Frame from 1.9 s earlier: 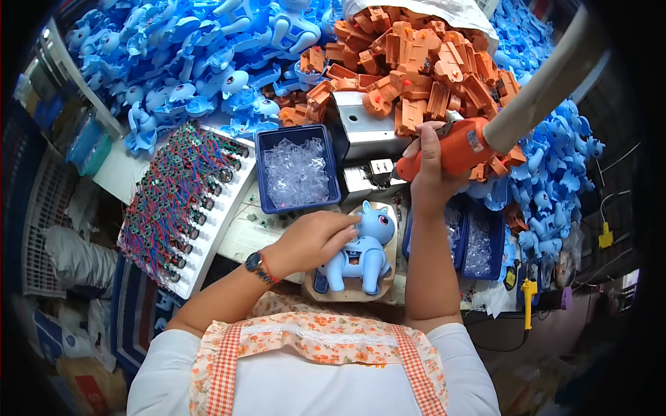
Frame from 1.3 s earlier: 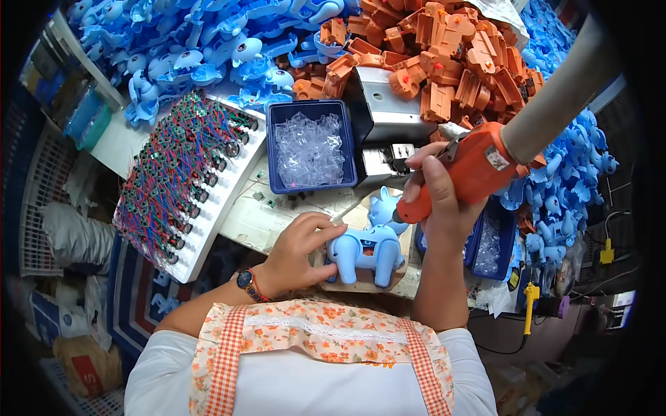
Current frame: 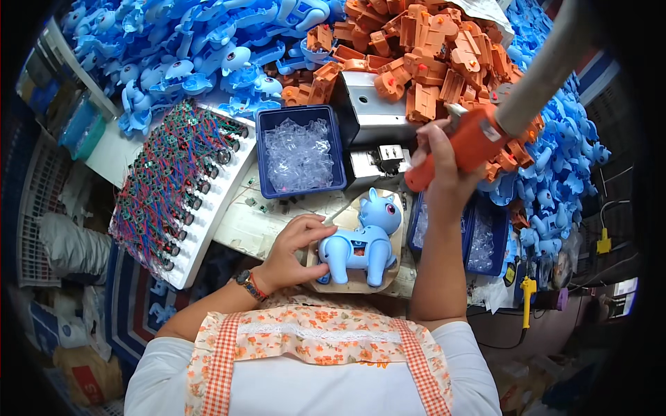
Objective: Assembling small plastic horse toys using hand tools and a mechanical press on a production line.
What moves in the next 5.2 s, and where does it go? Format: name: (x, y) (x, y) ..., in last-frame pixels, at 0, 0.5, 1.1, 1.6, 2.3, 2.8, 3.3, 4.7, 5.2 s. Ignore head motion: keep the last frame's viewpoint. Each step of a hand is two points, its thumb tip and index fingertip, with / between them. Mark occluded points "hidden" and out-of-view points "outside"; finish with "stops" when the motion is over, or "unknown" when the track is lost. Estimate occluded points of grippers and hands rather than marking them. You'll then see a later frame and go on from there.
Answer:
orange electric screwdriver: (465, 144) (478, 227) (492, 167) (465, 155) (374, 167) (440, 158) (469, 151) (461, 133) (428, 103)
blue toy horse: (361, 243) (361, 243) (362, 244) (359, 243) (350, 253) (360, 245) (360, 243) (366, 245) (366, 245)
left hand: (325, 265)/(337, 231) (322, 266)/(334, 231) (325, 264)/(335, 231) (329, 266)/(334, 225) (330, 267)/(336, 229) (329, 265)/(335, 227) (340, 284)/(337, 228) (287, 168)/(281, 163) (286, 161)/(285, 158)
right hand: (438, 131)/(437, 126) (445, 232)/(453, 187) (467, 139)/(462, 136) (465, 141)/(461, 108) (321, 194)/(344, 154) (409, 141)/(409, 123) (447, 126)/(443, 118) (425, 137)/(442, 105) (428, 244)/(432, 232)

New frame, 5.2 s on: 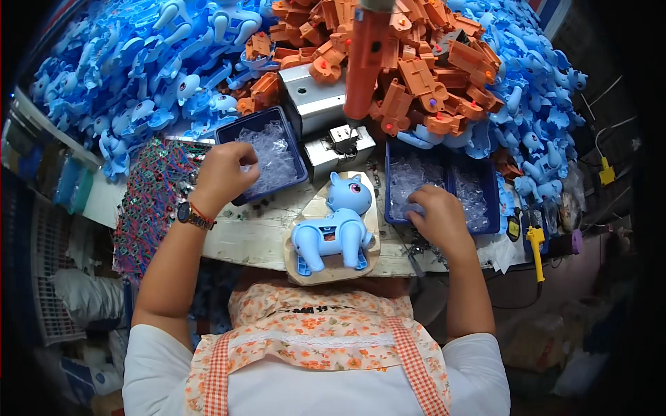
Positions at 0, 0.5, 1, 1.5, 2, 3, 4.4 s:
blue toy horse: (334, 229) (334, 229) (334, 229) (334, 229) (340, 213) (304, 213) (244, 257)
small clear plastic piece: hidden (322, 207) (332, 230) (329, 233) hidden hidden hidden
small clear plastic piece: hidden hidden (433, 186) (379, 206) (363, 216) (323, 239) hidden
left hand: (253, 168)/(250, 165) (316, 211)/(321, 196) (323, 232)/(326, 223) (319, 234)/(325, 226) (329, 268)/(330, 230) (291, 228)/(295, 209) (224, 244)/(288, 239)
right hand: (413, 216)/(413, 203) (427, 191)/(422, 183) (440, 172)/(433, 172) (384, 211)/(378, 201) (342, 244)/(343, 234) (330, 252)/(338, 231) (299, 279)/(320, 209)

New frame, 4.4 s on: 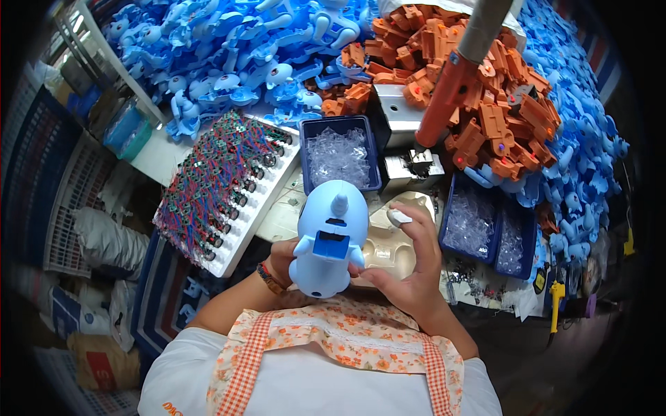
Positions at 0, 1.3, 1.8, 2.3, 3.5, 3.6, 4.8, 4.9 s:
blue toy horse: (330, 239) (276, 3) (276, 3) (276, 3) (276, 3) (276, 3) hidden hidden
blue horse half shell: hidden (277, 79) (285, 73) (420, 211) (397, 243) stops
orange gearbox: hidden hidden hidden hidden (428, 217) (416, 230) (398, 239) (399, 240)
left hand: (293, 227)/(350, 239) (285, 104)/(281, 95) (283, 63)/(278, 61) (413, 288)/(434, 241) (368, 220)/(395, 224) (370, 216)/(401, 228) (387, 254)/(393, 232) (389, 253)/(394, 232)
right hand: (359, 276)/(398, 216) (436, 252)/(441, 247) (442, 253)/(447, 245) (398, 234)/(430, 196) (455, 223)/(450, 178) (448, 233)/(439, 190) (428, 244)/(436, 220) (434, 243)/(442, 222)

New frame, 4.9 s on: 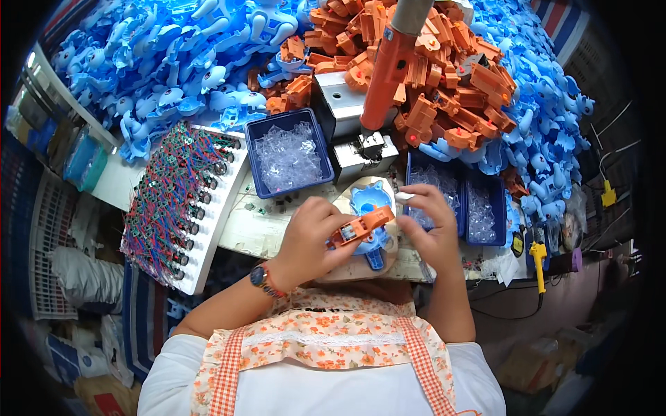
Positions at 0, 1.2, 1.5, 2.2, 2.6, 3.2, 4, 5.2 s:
yellow soldering iron: (538, 256) (556, 274) (527, 246) (485, 238) (481, 239) (466, 225) (304, 212) (396, 213)
small circuit board with wires: hidden hidden hidden (203, 137) (196, 140) (218, 168) (299, 247) (332, 247)
left hand: (353, 242)/(354, 220) (151, 206)/(148, 199) (198, 150)/(197, 143) (198, 131)/(198, 128) (185, 133)/(190, 122) (209, 183)/(210, 164) (298, 257)/(298, 238) (331, 252)/(329, 250)
right hand: (398, 225)/(403, 202) (558, 264)/(557, 267) (543, 249)/(542, 243) (507, 238)/(507, 224) (504, 241)/(503, 224) (481, 265)/(474, 227) (320, 239)/(312, 212) (403, 234)/(402, 212)

